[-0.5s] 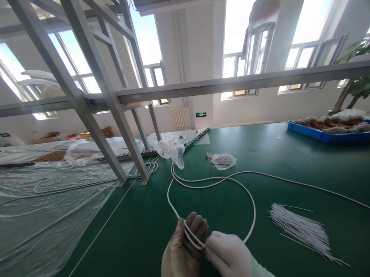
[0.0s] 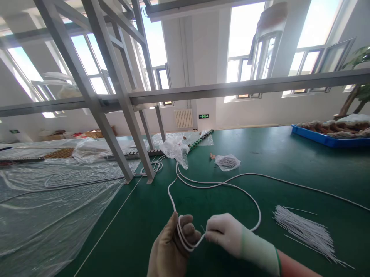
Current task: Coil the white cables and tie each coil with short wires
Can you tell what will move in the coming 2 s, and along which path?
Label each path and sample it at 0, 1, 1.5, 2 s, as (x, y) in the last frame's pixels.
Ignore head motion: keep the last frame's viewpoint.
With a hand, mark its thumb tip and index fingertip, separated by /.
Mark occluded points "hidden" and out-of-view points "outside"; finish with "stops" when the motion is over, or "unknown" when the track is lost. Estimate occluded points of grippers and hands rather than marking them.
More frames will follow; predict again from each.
white cable: (185, 240) (192, 246) (176, 237) (184, 235)
left hand: (179, 216)/(185, 217) (194, 223)/(201, 237) (171, 218)/(180, 216) (185, 230)/(183, 227)
right hand: (205, 236)/(209, 242) (196, 213)/(202, 216) (198, 245)/(203, 258) (187, 251)/(190, 259)

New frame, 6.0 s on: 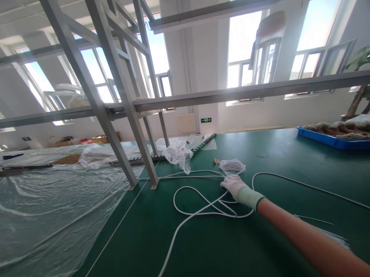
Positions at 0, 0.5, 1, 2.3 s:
white cable: (172, 242) (164, 239) (174, 262) (190, 262)

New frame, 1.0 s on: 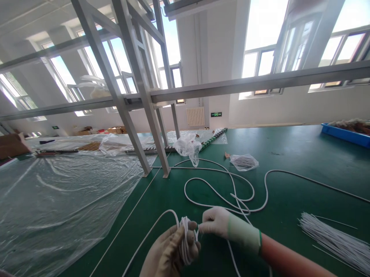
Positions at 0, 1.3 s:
white cable: (187, 241) (201, 243)
right hand: (199, 229)/(206, 233) (198, 209)/(204, 213)

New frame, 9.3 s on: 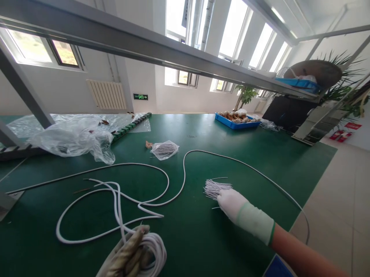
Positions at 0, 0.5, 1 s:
short white tie wire: hidden (206, 220) (167, 233)
right hand: (220, 209)/(218, 210) (200, 215)/(200, 215) (174, 227)/(168, 232)

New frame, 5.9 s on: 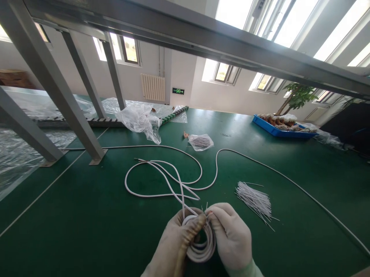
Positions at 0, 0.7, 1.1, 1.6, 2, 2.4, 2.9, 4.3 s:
white cable: (200, 242) (202, 247) (202, 248) (202, 252) (200, 248) (200, 253) (199, 241) (196, 230)
short white tie wire: (205, 211) (210, 221) (207, 227) (210, 231) (208, 231) (207, 235) (207, 230) (204, 221)
left hand: (206, 212)/(203, 213) (209, 222)/(207, 220) (209, 222)/(205, 222) (208, 228)/(205, 226) (207, 212)/(202, 217) (208, 210)/(204, 224) (204, 214)/(202, 225) (200, 209)/(199, 220)
right hand: (213, 213)/(205, 216) (216, 212)/(206, 214) (212, 226)/(208, 230) (212, 232)/(212, 233) (210, 231)/(218, 239) (209, 239)/(216, 247) (206, 220)/(216, 237) (201, 220)/(207, 234)

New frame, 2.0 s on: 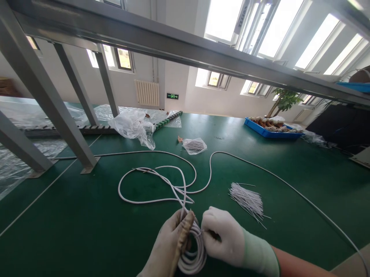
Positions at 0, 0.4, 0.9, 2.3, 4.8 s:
white cable: (194, 250) (194, 254) (193, 243) (189, 232) (174, 217)
short white tie wire: (201, 232) (200, 237) (200, 232) (198, 223) hidden
left hand: (199, 213)/(196, 219) (200, 211)/(198, 226) (197, 216)/(196, 227) (193, 211)/(192, 222) unknown
right hand: (204, 233)/(211, 240) (203, 241)/(210, 248) (200, 222)/(210, 238) (195, 223)/(201, 237) (178, 220)/(180, 214)

